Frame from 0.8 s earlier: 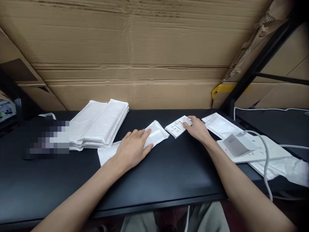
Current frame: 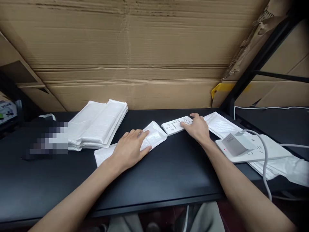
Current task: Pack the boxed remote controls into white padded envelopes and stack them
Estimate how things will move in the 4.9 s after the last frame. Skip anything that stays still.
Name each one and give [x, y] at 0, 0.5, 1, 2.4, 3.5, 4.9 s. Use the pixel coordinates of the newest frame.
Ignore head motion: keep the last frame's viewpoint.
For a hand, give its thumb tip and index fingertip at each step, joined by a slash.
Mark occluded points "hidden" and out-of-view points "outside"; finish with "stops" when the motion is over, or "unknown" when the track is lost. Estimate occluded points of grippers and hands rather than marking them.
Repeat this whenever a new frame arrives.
white remote control: [177, 125] [172, 125] [169, 126] [160, 126] hidden hidden
white padded envelope: [133, 144] [134, 145] [133, 144] [135, 141] [149, 139] [95, 116]
left hand: [150, 145]/[149, 132] [150, 145]/[149, 132] [151, 145]/[150, 132] [152, 143]/[151, 129] [153, 147]/[152, 133] [99, 114]/[92, 110]
right hand: [182, 122]/[191, 115] [177, 122]/[190, 112] [174, 124]/[181, 113] [165, 127]/[158, 126] [168, 126]/[166, 124] [177, 124]/[175, 125]

